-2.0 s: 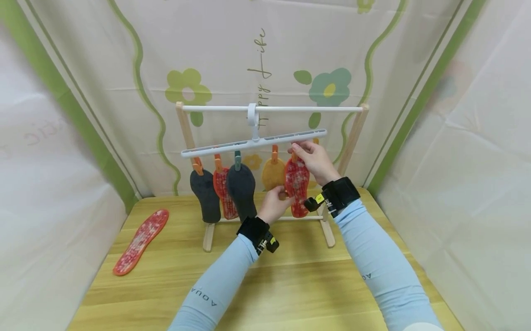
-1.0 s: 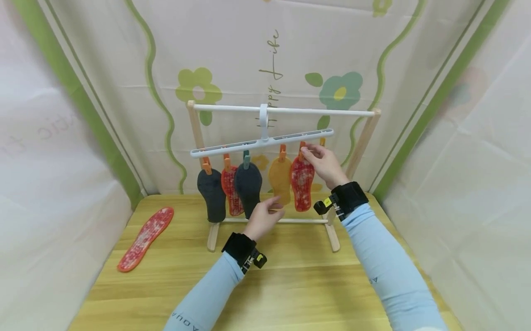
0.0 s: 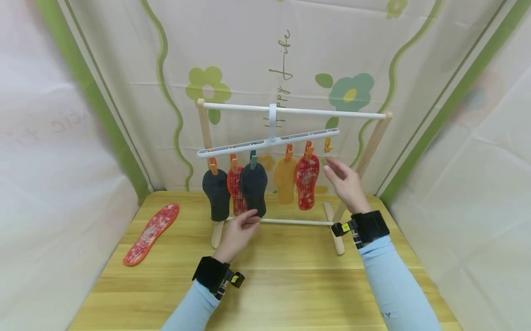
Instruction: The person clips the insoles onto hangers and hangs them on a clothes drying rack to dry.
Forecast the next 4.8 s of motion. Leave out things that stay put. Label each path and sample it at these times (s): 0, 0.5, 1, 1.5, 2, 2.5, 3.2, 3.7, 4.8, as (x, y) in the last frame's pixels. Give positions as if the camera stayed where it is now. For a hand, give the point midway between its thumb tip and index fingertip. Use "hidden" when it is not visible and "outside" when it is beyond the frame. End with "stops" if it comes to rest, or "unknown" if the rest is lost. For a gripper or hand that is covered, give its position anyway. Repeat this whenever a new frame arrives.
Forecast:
red patterned insole: (152, 234) (152, 234) (152, 234) (152, 234) (152, 234) (159, 215) (165, 213) (155, 231) (175, 233)
left hand: (257, 218) (217, 230) (186, 241) (169, 252) (159, 240) (155, 221) (156, 212) (145, 217) (166, 224)
right hand: (327, 163) (340, 195) (344, 230) (337, 252) (341, 271) (345, 281) (346, 282) (341, 283) (335, 284)

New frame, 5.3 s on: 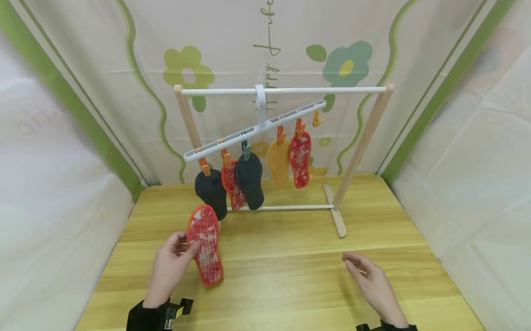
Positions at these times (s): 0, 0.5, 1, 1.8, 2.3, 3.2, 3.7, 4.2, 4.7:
red patterned insole: (207, 245) (223, 242) (232, 239) (233, 244) (236, 246) (256, 250) (292, 227) (314, 211) (327, 211)
left hand: (196, 239) (215, 238) (227, 234) (230, 238) (234, 239) (254, 238) (288, 216) (309, 202) (321, 200)
right hand: (347, 260) (342, 252) (339, 194) (319, 113) (317, 117) (327, 131) (331, 141) (331, 146) (332, 146)

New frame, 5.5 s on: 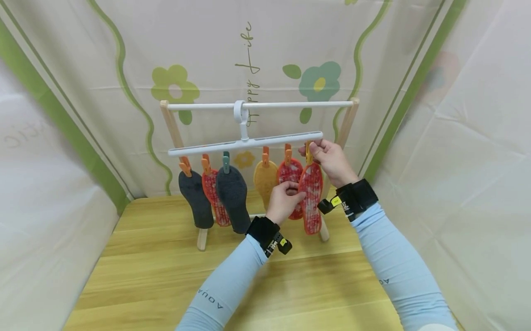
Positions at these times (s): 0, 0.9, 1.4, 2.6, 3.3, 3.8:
red patterned insole: (311, 198) (313, 194) (314, 192) (305, 181) stops
left hand: (305, 190) (307, 184) (305, 185) (286, 190) (240, 206) (195, 215)

